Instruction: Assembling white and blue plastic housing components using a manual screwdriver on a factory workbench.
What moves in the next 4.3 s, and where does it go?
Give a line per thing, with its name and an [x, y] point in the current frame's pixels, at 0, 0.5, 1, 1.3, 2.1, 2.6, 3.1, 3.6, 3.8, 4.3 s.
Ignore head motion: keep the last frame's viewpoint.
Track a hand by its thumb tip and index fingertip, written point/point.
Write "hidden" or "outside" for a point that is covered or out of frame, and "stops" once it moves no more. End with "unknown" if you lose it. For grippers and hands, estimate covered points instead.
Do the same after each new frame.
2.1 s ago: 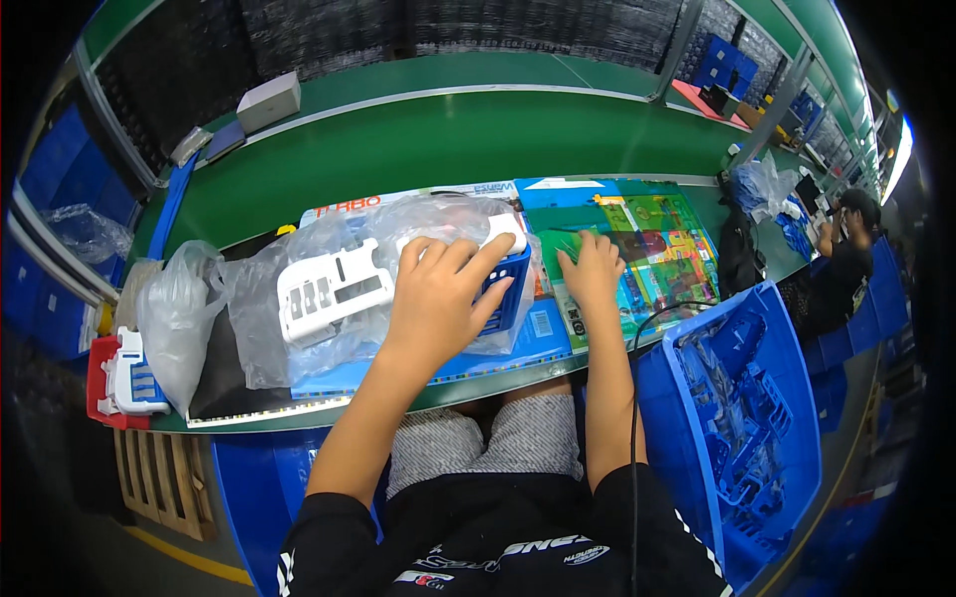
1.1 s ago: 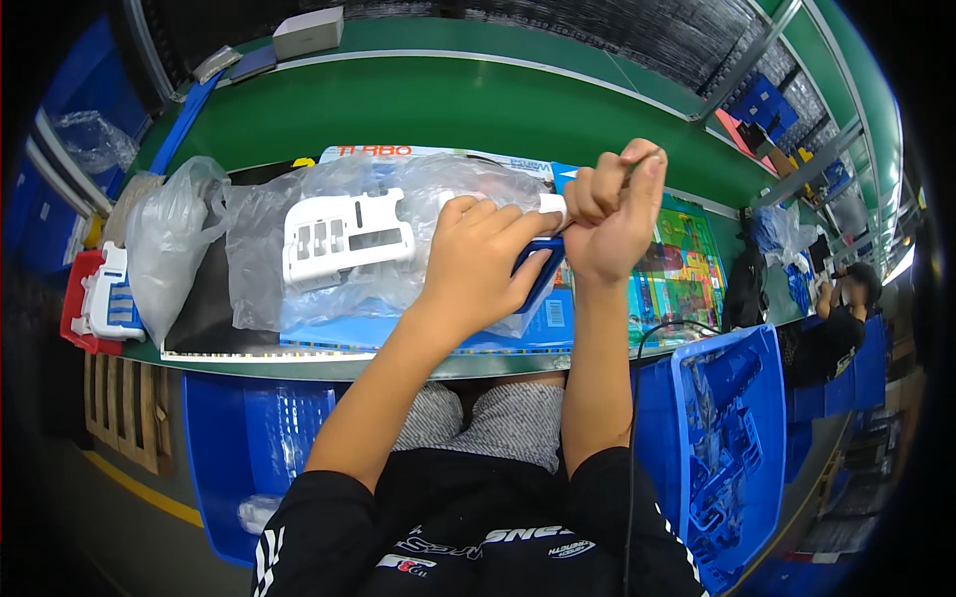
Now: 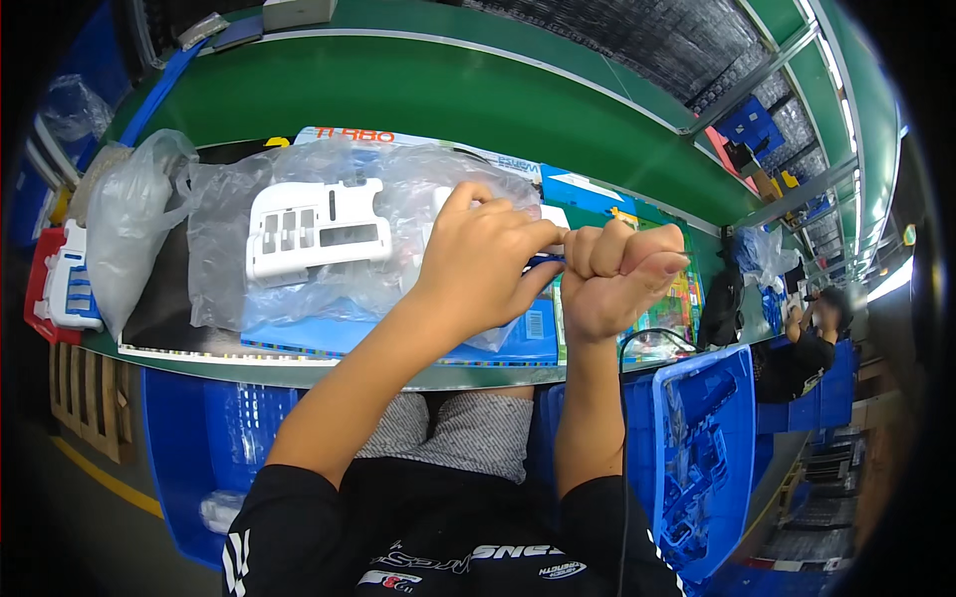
white and blue plastic housing assembly: [523, 246] [530, 253] [508, 278] [500, 284] [506, 114] [614, 150] stops
white plastic housing shell: [318, 227] [318, 227] [318, 227] [318, 227] [318, 227] [318, 227] [330, 223] [426, 181] [481, 240] [540, 264]
metal tweezers: [615, 257] [653, 266] hidden hidden [579, 280] stops
left hand: [551, 268]/[549, 245] [552, 285]/[555, 257] [512, 293]/[506, 252] [504, 300]/[486, 268] [450, 68]/[452, 88] [416, 83]/[408, 88] [284, 278]/[281, 245] [362, 256]/[359, 214] [427, 291]/[433, 257] [616, 376]/[645, 358]
right hand: [684, 260]/[625, 261] [698, 250]/[660, 264] [555, 272]/[564, 238] [521, 307]/[549, 253] [524, 315]/[526, 321] [516, 314]/[519, 322] [528, 309]/[530, 321] [518, 309]/[522, 317] [535, 309]/[534, 320] [549, 300]/[546, 306]

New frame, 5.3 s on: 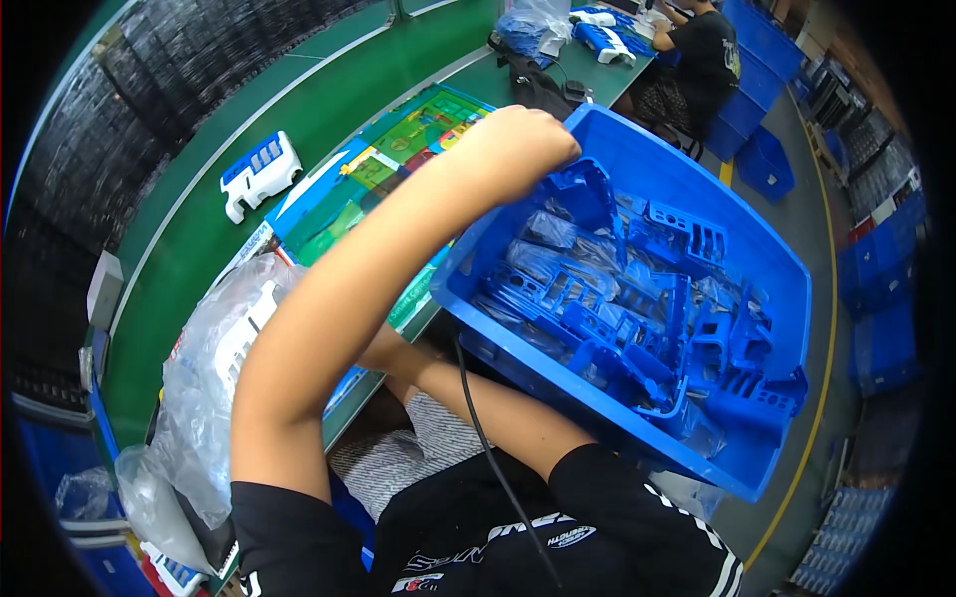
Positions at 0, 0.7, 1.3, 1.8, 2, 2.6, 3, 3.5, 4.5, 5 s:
white plastic housing shell: [243, 336] [243, 336] [254, 355] [247, 343] [248, 344] [270, 332] [270, 333] [248, 341] [286, 356] [293, 375]
blue slotted plastic cover: [580, 191] [282, 331] [244, 372] [244, 377] [250, 375] [265, 362] [264, 363] [249, 373] [257, 388] [259, 407]
left hand: [542, 168]/[550, 165] [348, 374]/[350, 383] [251, 394]/[232, 387] [256, 393]/[251, 377] [273, 389]/[256, 377] [258, 390]/[247, 377] [254, 395]/[246, 381] [247, 362]/[228, 351] [250, 342]/[233, 290] [275, 364]/[269, 335]
right hand: [310, 337]/[302, 303] [427, 322]/[352, 272] [300, 378]/[229, 348] [295, 382]/[234, 364] [300, 383]/[236, 359] [331, 346]/[307, 287] [336, 348]/[313, 300] [281, 377]/[242, 330] [262, 366]/[249, 328] [281, 374]/[253, 319]

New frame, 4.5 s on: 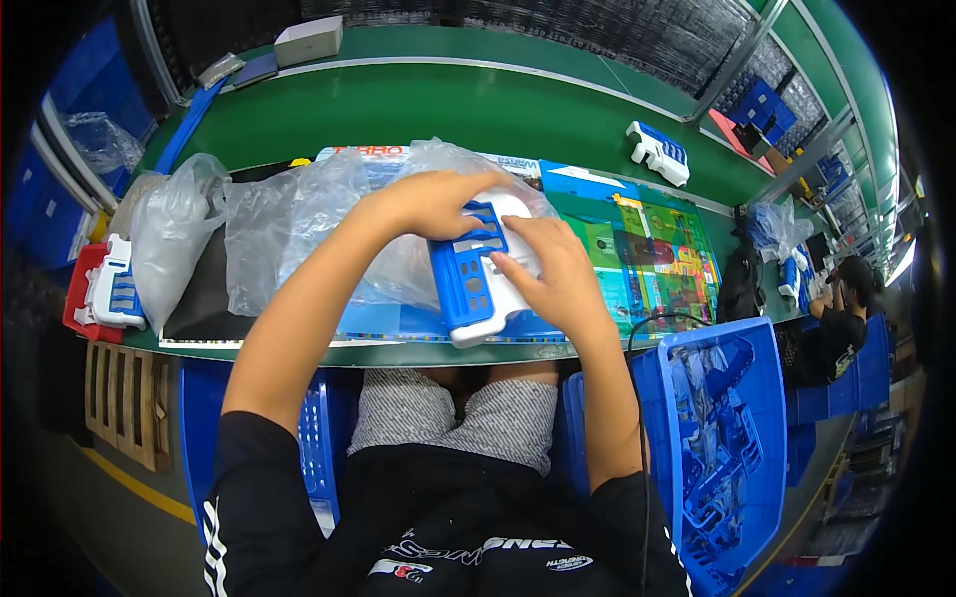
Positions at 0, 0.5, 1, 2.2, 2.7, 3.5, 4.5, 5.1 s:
white plastic housing shell: [493, 269] [474, 282] [471, 281] [504, 231] [502, 222] [511, 222] [503, 218] [503, 223]
blue slotted plastic cover: [465, 269] [438, 283] [438, 288] [480, 271] [515, 266] stops
metal tweezers: [582, 260] [582, 260] [582, 260] hidden hidden [596, 204] [579, 166] [591, 192]
left hand: [478, 229]/[506, 182] [472, 264]/[486, 239] [473, 265]/[483, 249] [442, 228]/[389, 200] [510, 268]/[523, 221] [529, 246]/[530, 212] [534, 240]/[522, 210] [532, 247]/[519, 219]
right hand: [494, 261]/[509, 225] [470, 275]/[495, 217] [471, 279]/[483, 221] [563, 274]/[562, 241] [547, 181]/[530, 190] [600, 179]/[589, 161] [619, 140]/[583, 153] [622, 173]/[586, 185]

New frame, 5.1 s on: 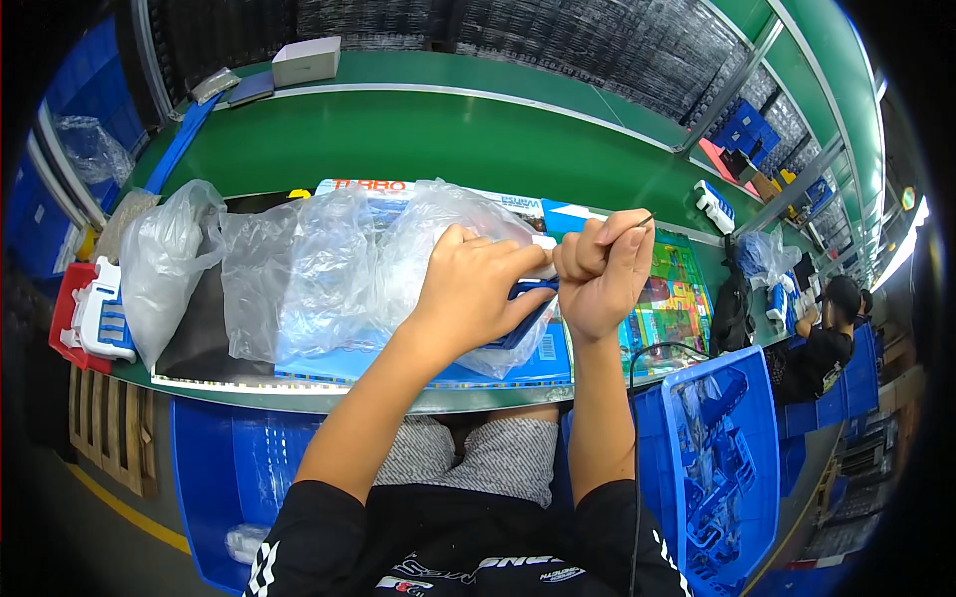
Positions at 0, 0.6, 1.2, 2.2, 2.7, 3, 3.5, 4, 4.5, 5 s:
white plastic housing shell: [515, 276] [506, 271] [503, 263] [617, 304] [654, 304] [611, 305] [619, 324] [641, 328] [620, 325] [597, 312]
blue slotted plastic cover: [520, 313] [521, 300] [520, 300] [612, 341] [652, 336] [607, 341] [616, 359] [638, 360] [613, 359] [591, 348]
metal tweezers: [605, 248] [596, 265] [581, 252] [552, 265] [559, 280] [547, 292] [546, 280] [554, 296] [564, 302] [555, 297]
left hand: [540, 297]/[528, 269] [541, 293]/[540, 261] [538, 277]/[532, 259] [512, 313]/[493, 277] [517, 321]/[485, 292] [508, 326]/[486, 293] [509, 337]/[483, 306] [516, 336]/[478, 311] [506, 329]/[484, 300] [500, 318]/[481, 291]
right hand: [639, 233]/[602, 243] [660, 255]/[609, 272] [631, 238]/[588, 256] [554, 271]/[541, 271] [548, 284]/[540, 276] [550, 271]/[511, 283] [548, 287]/[507, 286] [556, 294]/[553, 295] [525, 325]/[549, 290] [524, 312]/[545, 299]

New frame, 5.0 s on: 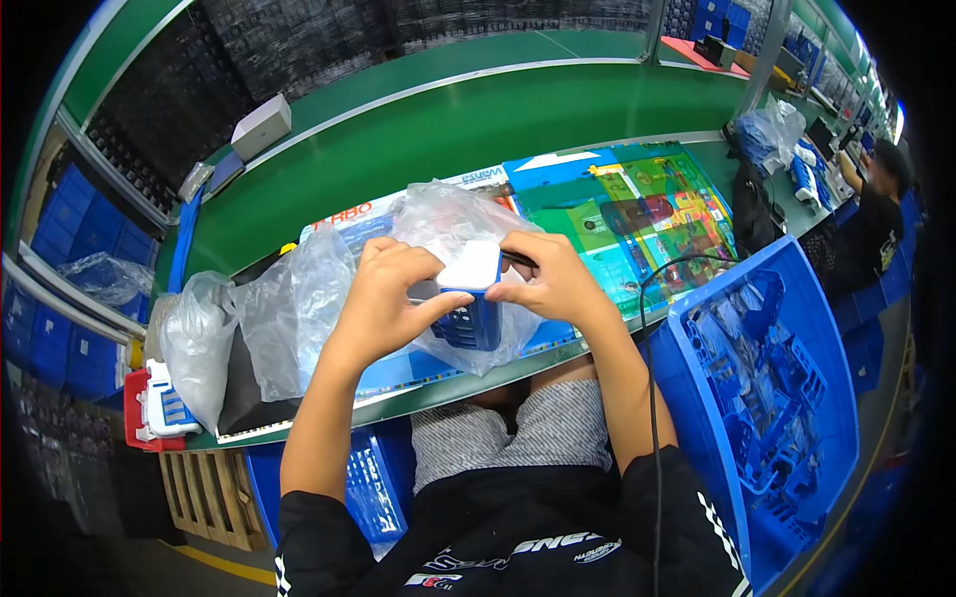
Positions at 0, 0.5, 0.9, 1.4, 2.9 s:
white plastic housing shell: [463, 279] [439, 147] [423, 153] [438, 142] [438, 142]
blue slotted plastic cover: [471, 318] [435, 117] [421, 131] [443, 122] [443, 122]
metal tweezers: [520, 260] [567, 268] [547, 277] [564, 273] [595, 264]
clear plastic bag: [460, 273] [460, 273] [460, 273] [463, 274] [309, 321]
left hand: [459, 300]/[434, 281] [376, 128]/[393, 137] [375, 147]/[376, 156] [428, 255]/[401, 199] [344, 308]/[329, 272]
right hand: [490, 285]/[514, 265] [549, 268]/[553, 279] [536, 281]/[544, 286] [545, 273]/[551, 281] [569, 262]/[570, 273]

